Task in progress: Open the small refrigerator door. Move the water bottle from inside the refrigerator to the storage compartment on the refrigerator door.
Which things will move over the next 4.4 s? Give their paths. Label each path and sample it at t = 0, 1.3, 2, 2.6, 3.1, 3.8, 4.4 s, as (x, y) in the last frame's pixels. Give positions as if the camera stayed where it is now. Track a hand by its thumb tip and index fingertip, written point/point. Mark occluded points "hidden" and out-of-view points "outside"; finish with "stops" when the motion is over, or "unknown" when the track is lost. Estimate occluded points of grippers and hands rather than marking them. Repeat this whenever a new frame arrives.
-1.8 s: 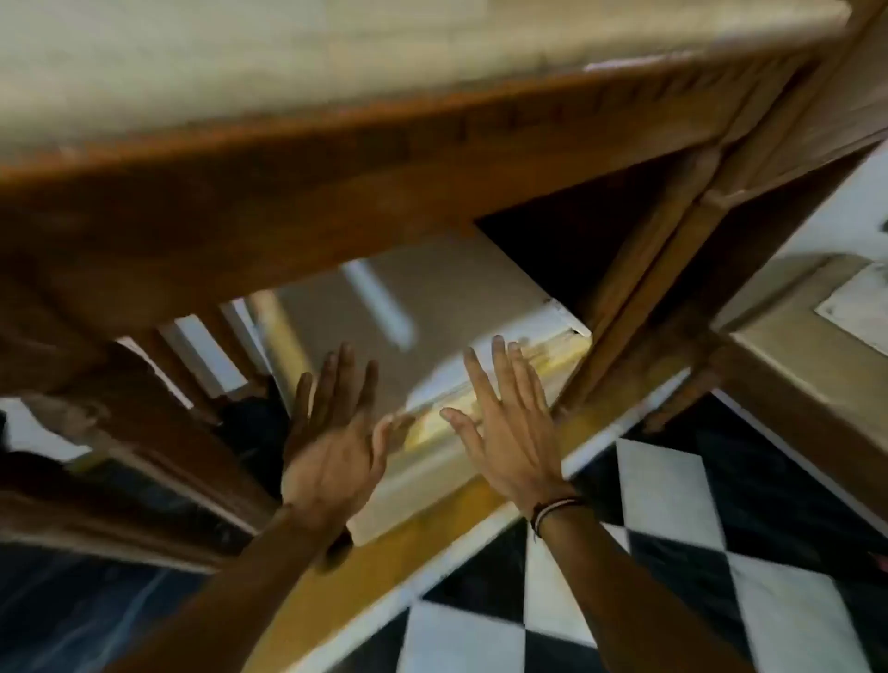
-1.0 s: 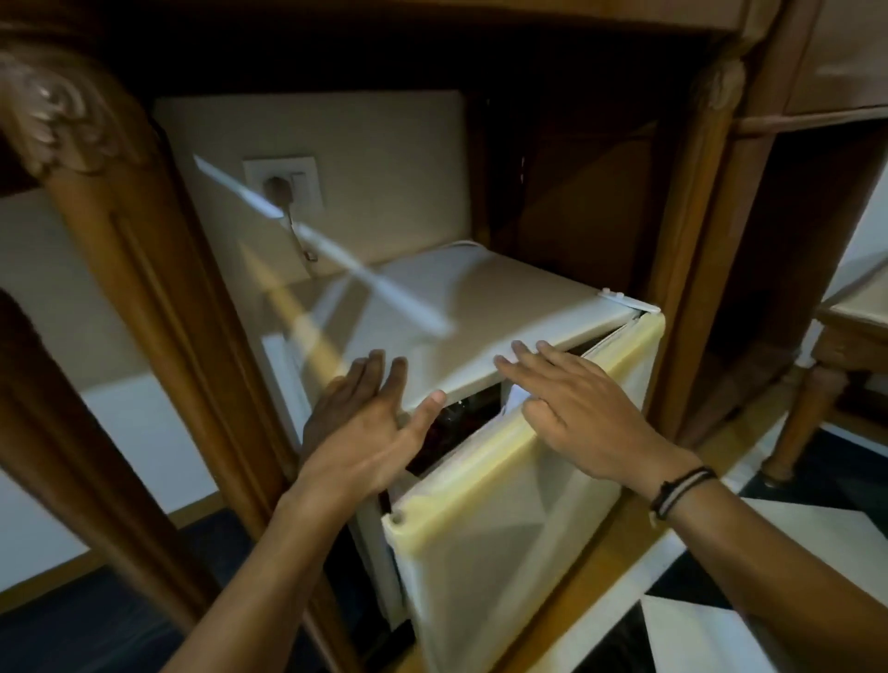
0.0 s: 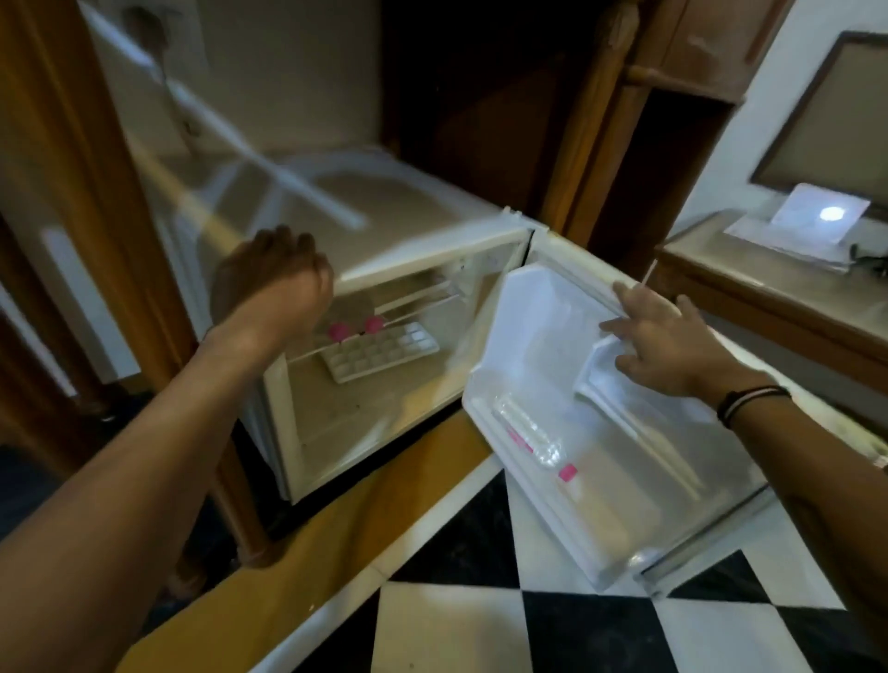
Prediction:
clear water bottle with pink cap: (530, 434) (508, 407) (509, 378) stops
clear water bottle with pink cap: (359, 311) (359, 311) (359, 311) (359, 311) (359, 311) (429, 330) (524, 395)
left hand: (316, 250)/(300, 261) (300, 271)/(285, 285) (311, 257)/(289, 279) (314, 258)/(299, 280) (314, 248)/(298, 261) (294, 289)/(282, 297) (293, 310)/(288, 294)
right hand: (619, 357)/(605, 325) (533, 428)/(532, 391) (529, 348)/(521, 329) (456, 351)/(453, 332) (359, 321)/(372, 328) (469, 318)/(472, 317) (543, 348)/(542, 342)

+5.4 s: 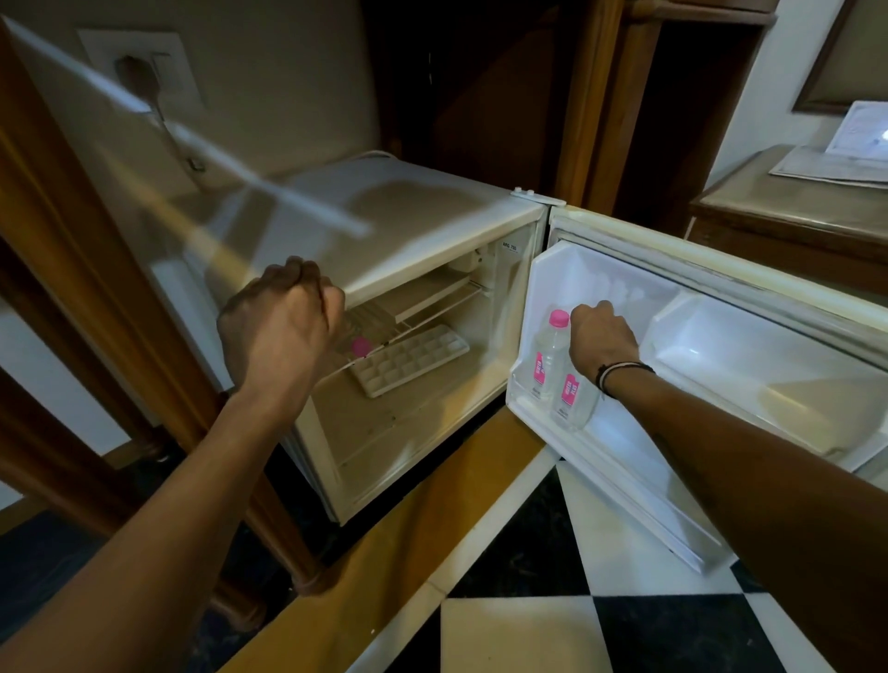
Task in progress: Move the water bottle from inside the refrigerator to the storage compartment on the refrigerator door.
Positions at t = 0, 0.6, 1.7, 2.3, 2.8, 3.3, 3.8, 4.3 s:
clear water bottle with pink cap: (350, 334) (350, 334) (375, 327) (490, 381) (571, 396) (588, 386) (619, 393) (614, 418)
right hand: (582, 337)/(582, 327) (566, 314)/(578, 297) (410, 343)/(410, 339) (534, 353)/(513, 339) (552, 331)/(590, 333) (551, 319)/(591, 315) (586, 329)/(604, 310) (606, 361)/(617, 363)

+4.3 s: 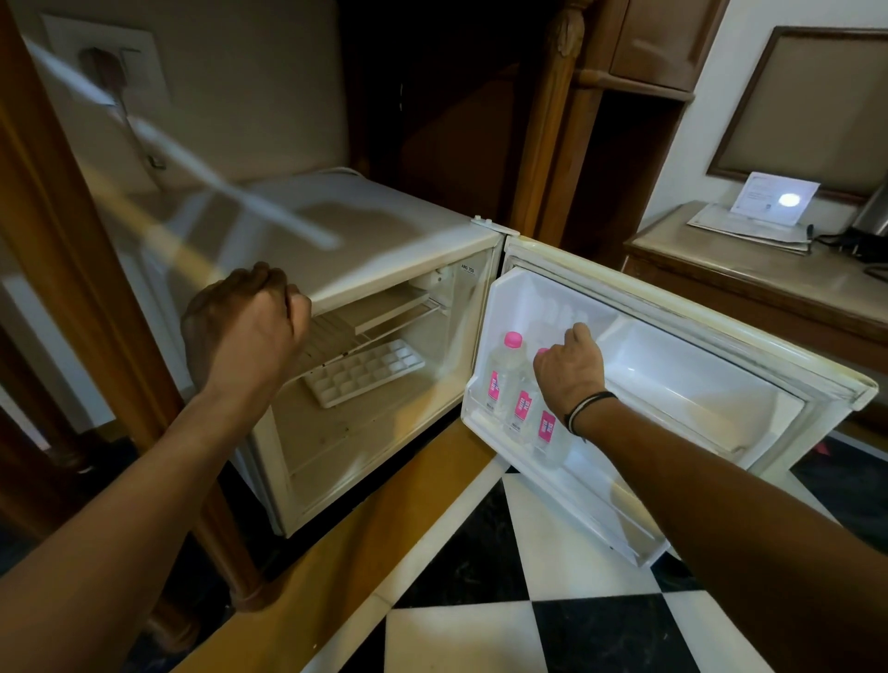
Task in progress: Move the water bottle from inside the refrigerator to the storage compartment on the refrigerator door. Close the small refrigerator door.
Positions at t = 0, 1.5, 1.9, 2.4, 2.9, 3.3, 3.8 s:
white mini fridge door: (645, 400) (645, 400) (648, 400) (584, 431) (423, 417) (385, 387) (390, 373)
clear water bottle with pink cap: (555, 427) (572, 420) (572, 420) (572, 420) hidden hidden hidden
left hand: (280, 283)/(269, 305) (277, 283)/(267, 304) (277, 283)/(268, 308) (278, 305)/(271, 293) (257, 333)/(271, 288) (286, 294)/(263, 285) (278, 273)/(272, 286)
right hand: (549, 377)/(559, 378) (565, 314)/(579, 274) (563, 334)/(596, 277) (518, 350)/(552, 318) (447, 321)/(431, 304) (383, 293)/(378, 266) (376, 289)/(379, 266)

